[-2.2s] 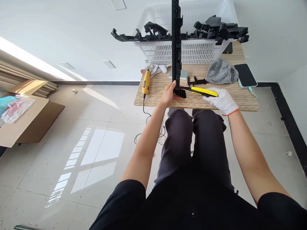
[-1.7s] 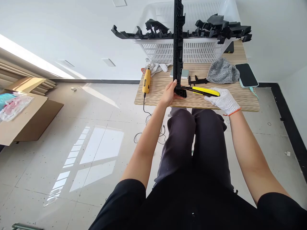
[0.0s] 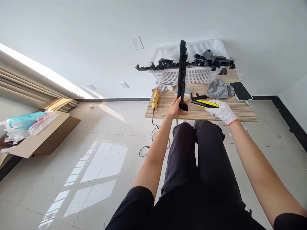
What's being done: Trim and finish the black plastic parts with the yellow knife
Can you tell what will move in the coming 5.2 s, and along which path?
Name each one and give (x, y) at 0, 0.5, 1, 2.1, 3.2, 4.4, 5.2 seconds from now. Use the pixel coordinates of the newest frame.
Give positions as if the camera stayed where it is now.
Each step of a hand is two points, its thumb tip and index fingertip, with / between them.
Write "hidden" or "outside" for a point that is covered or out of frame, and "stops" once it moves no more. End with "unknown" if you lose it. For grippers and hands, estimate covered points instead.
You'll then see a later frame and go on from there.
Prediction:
long black plastic bracket: (182, 76) (183, 76) (183, 78) (181, 77) (181, 79) (181, 79) (183, 83)
right hand: (205, 110)/(206, 104) (205, 110)/(207, 105) (205, 111)/(206, 105) (201, 108)/(200, 101) (201, 108)/(199, 101) unknown

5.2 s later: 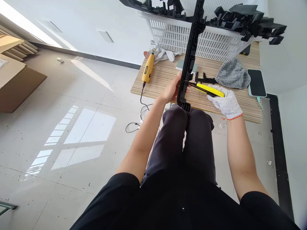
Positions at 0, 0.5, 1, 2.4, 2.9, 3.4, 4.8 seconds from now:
yellow utility knife: (208, 89) (207, 93) (206, 92) (214, 83) (208, 84) (206, 89) (209, 86)
long black plastic bracket: (191, 54) (190, 54) (191, 54) (186, 64) (181, 71) (181, 70) (184, 74)
left hand: (182, 71)/(190, 77) (181, 70)/(190, 76) (181, 70)/(190, 77) (187, 78)/(189, 80) (182, 72)/(187, 86) (180, 68)/(190, 78) (181, 71)/(190, 78)
right hand: (205, 98)/(204, 89) (204, 99)/(203, 90) (204, 99)/(203, 90) (211, 98)/(215, 83) (211, 90)/(213, 84) (208, 90)/(207, 89) (209, 91)/(209, 88)

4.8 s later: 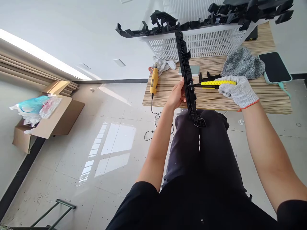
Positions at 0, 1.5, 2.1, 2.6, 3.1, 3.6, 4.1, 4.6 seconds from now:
long black plastic bracket: (187, 78) (186, 88) (189, 87) (188, 81) (191, 84) (196, 85) (199, 88) (201, 88)
left hand: (183, 76)/(194, 80) (183, 75)/(192, 81) (193, 83)/(196, 82) (193, 83)/(195, 76) (197, 89)/(197, 93) (199, 95)/(196, 94) (202, 96)/(189, 97) (204, 98)/(192, 98)
right hand: (217, 88)/(216, 85) (219, 83)/(224, 82) (219, 83)/(222, 81) (220, 84)/(223, 81) (220, 84)/(224, 82) (223, 80)/(233, 85) (222, 83)/(228, 84) (222, 83)/(229, 85)

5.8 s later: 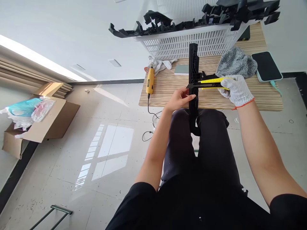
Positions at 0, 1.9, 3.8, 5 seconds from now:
yellow utility knife: (212, 82) (234, 86) (231, 92) (231, 92)
long black plastic bracket: (194, 88) (208, 88) (203, 88) (203, 88)
left hand: (197, 96)/(196, 94) (215, 79)/(214, 84) unknown
right hand: (216, 82)/(221, 82) (237, 87)/(244, 89) (234, 93)/(237, 90) (235, 94)/(236, 91)

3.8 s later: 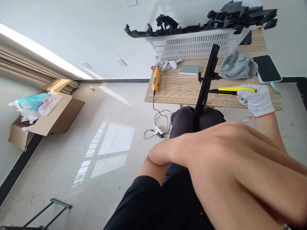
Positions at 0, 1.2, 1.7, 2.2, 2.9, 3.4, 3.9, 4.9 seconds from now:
yellow utility knife: (231, 91) (231, 91) (232, 91) (246, 92) (241, 90) (243, 88) (242, 88) (239, 93)
right hand: (234, 93)/(237, 90) (236, 93)/(236, 90) (238, 92)/(238, 90) (252, 94)/(255, 90) (247, 92)/(251, 90) (249, 90)/(254, 88) (249, 91)/(255, 89) (248, 94)/(252, 91)

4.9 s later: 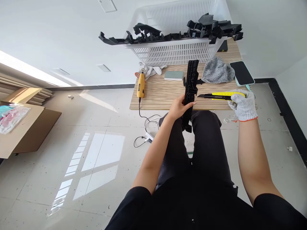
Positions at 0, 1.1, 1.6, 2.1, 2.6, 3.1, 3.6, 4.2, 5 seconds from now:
yellow utility knife: (222, 96) (221, 95) (221, 96) (212, 105) (211, 105) (215, 101) (212, 103) (208, 109) (205, 107)
left hand: (197, 103)/(193, 98) (196, 104)/(190, 103) (196, 103)/(192, 100) (183, 96)/(186, 102) (181, 98)/(184, 103) (182, 99)/(183, 106) (181, 104)/(182, 99) (183, 121)/(185, 120) (183, 121)/(186, 121)
right hand: (229, 97)/(233, 93) (229, 97)/(232, 93) (228, 97)/(233, 94) (212, 108)/(211, 104) (211, 108)/(209, 102) (216, 106)/(215, 100) (213, 107)/(210, 101) (205, 112)/(209, 107) (203, 109)/(207, 104)

